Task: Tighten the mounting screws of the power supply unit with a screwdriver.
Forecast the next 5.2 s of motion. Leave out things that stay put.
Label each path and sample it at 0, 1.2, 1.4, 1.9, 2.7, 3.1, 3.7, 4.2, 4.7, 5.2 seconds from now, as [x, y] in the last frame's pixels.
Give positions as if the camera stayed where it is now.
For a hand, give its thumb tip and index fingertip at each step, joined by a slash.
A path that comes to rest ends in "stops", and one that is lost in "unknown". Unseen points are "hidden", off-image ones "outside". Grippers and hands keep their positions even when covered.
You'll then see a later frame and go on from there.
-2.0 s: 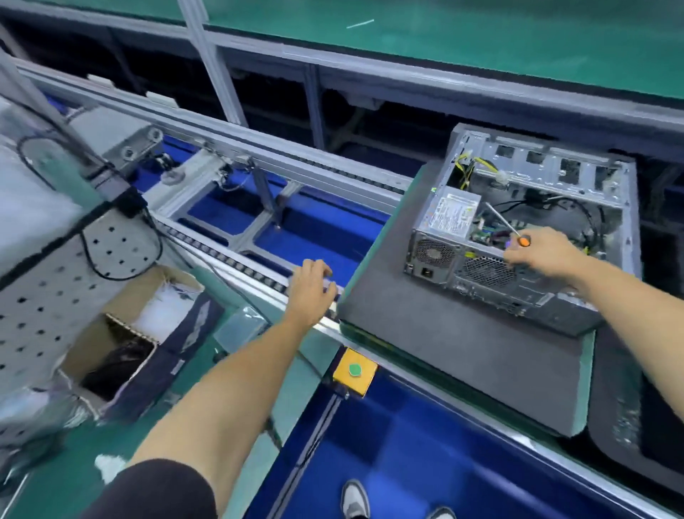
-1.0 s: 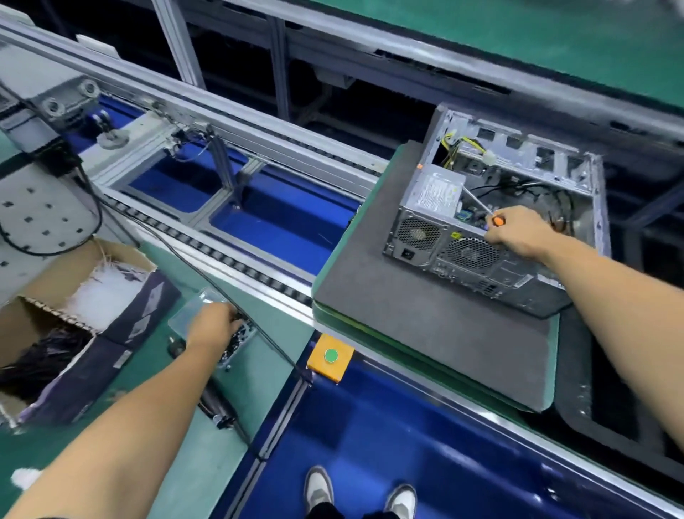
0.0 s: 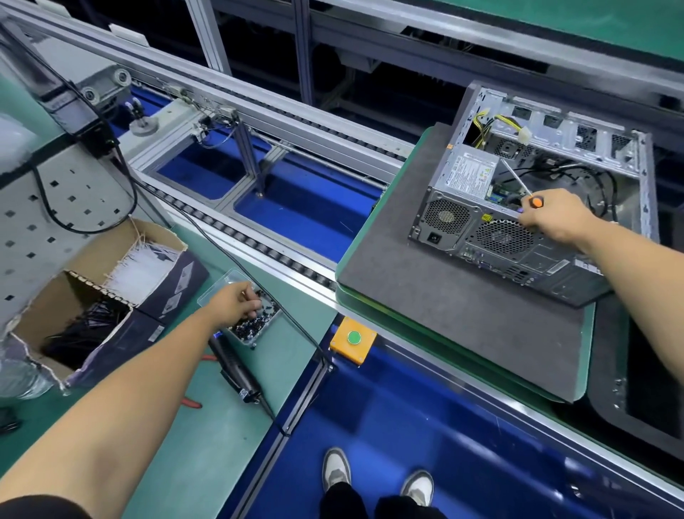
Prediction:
left hand: [255, 305]/[251, 305] [249, 312]/[253, 309] [253, 310]/[256, 309] [250, 310]/[258, 315] [401, 277]/[397, 276] [406, 281]/[401, 275] [334, 258]/[322, 263] [242, 314]/[248, 304] [273, 305]/[265, 305] [256, 336]/[255, 330]

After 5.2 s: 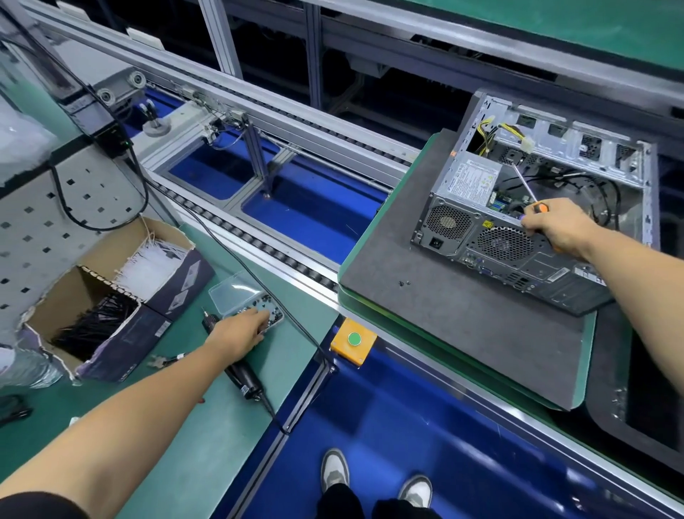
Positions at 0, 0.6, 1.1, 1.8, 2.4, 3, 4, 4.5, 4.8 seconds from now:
orange-handled screwdriver: [537, 202] [538, 203] [535, 206] [529, 227] [525, 238] stops
clear plastic screw box: [249, 305] [274, 321] [289, 318] [277, 325] stops
open computer case: [540, 199] [540, 199] [542, 200] [538, 218] [532, 226] stops
left hand: [259, 334]/[258, 329] [272, 347]/[277, 343] [284, 348]/[287, 337] [270, 346]/[283, 335] [270, 335]/[278, 325] [288, 332]/[288, 327] [293, 335]/[295, 333] [292, 334]/[290, 340] [292, 329]/[290, 330]
right hand: [525, 231]/[537, 230] [526, 230]/[540, 231] [531, 234]/[541, 232] [529, 262]/[533, 256] [520, 266]/[536, 264] stops

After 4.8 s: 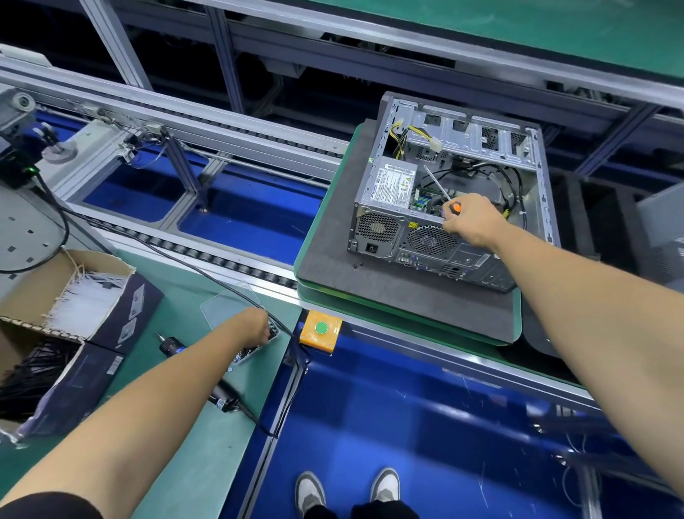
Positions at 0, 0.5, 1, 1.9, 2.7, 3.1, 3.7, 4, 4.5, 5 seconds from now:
small black screw: hidden hidden [255, 315] [342, 266] [337, 267] [347, 268] stops
left hand: [258, 332]/[256, 333] [247, 331]/[248, 334] [258, 315]/[252, 326] [342, 262]/[337, 259] [338, 267]/[331, 265] [349, 268]/[340, 266] [322, 261]/[319, 260] [262, 309]/[258, 308] [271, 334]/[269, 329] [262, 328]/[266, 329]

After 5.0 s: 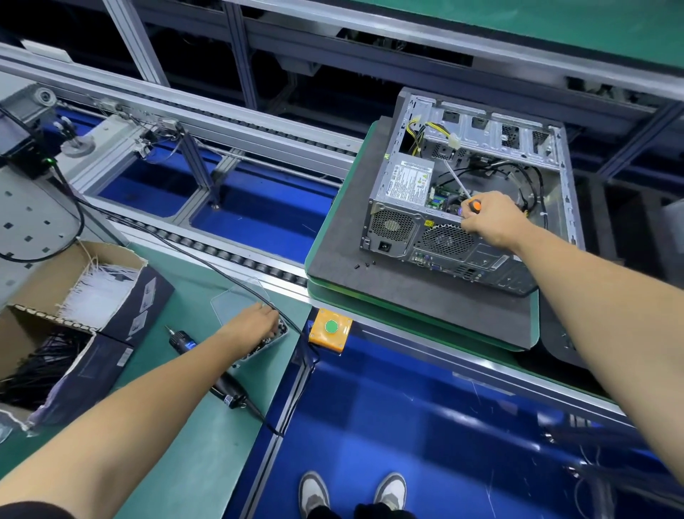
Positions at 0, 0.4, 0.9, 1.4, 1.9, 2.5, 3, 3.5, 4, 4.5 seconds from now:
orange-handled screwdriver: [471, 200] [473, 199] [471, 200] [471, 200] [487, 190] stops
small black screw: hidden [302, 295] [402, 267] [431, 226] [456, 238] [482, 237] [483, 234] [488, 234] [483, 235] hidden
left hand: [271, 326]/[275, 327] [297, 297]/[300, 301] [400, 273]/[405, 267] [425, 227]/[427, 223] [452, 239]/[451, 239] [477, 240]/[476, 240] [476, 234]/[474, 238] [483, 233]/[478, 239] [481, 234]/[469, 234] [483, 231]/[464, 197]
right hand: [471, 227]/[477, 223] [471, 227]/[473, 224] [470, 227]/[478, 223] [469, 228]/[477, 222] [476, 221]/[491, 212] stops

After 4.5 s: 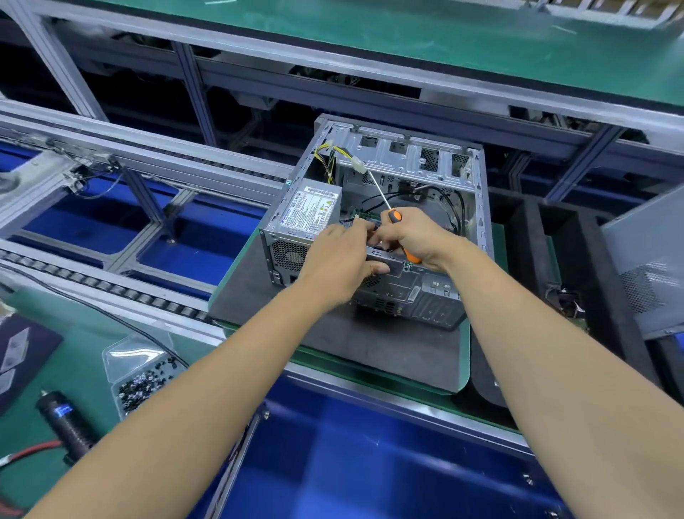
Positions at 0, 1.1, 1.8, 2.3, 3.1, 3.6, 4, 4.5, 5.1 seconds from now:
orange-handled screwdriver: [393, 214] [428, 199] [386, 314] [381, 309] [377, 310] [372, 302] [377, 308] stops
left hand: [389, 261]/[368, 224] [392, 269]/[390, 237] [389, 264]/[393, 256] [389, 262]/[395, 257] [387, 265]/[394, 260] [375, 266]/[394, 257] [378, 266]/[394, 255] [381, 264]/[391, 248] [380, 262]/[384, 250]
right hand: [381, 244]/[394, 237] [424, 201]/[415, 227] [391, 323]/[376, 331] [388, 319]/[375, 327] [383, 316]/[361, 316] [363, 312]/[371, 315] [381, 312]/[365, 312] [370, 319]/[374, 320] [366, 316]/[368, 321]

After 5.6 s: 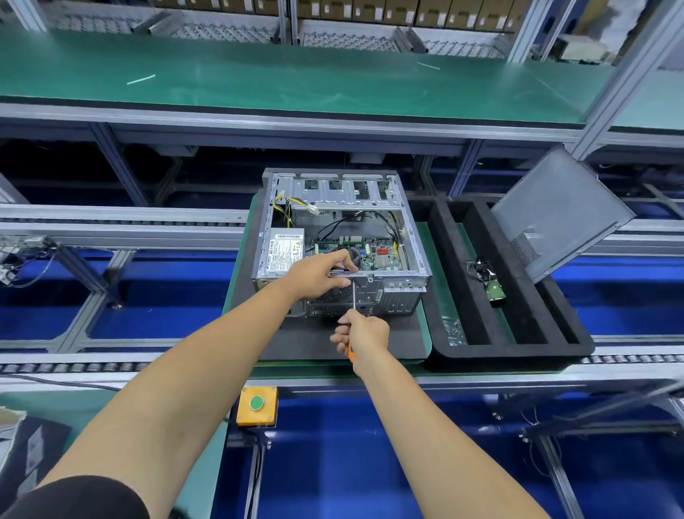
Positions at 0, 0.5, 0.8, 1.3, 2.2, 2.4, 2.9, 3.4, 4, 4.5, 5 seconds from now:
left hand: [351, 282]/[352, 272] [352, 287]/[358, 290] [354, 288]/[356, 291] [354, 294]/[360, 291] [354, 293]/[358, 292] [355, 294]/[359, 291] [357, 292]/[359, 292] [350, 288]/[359, 286] [347, 278]/[351, 266] stops

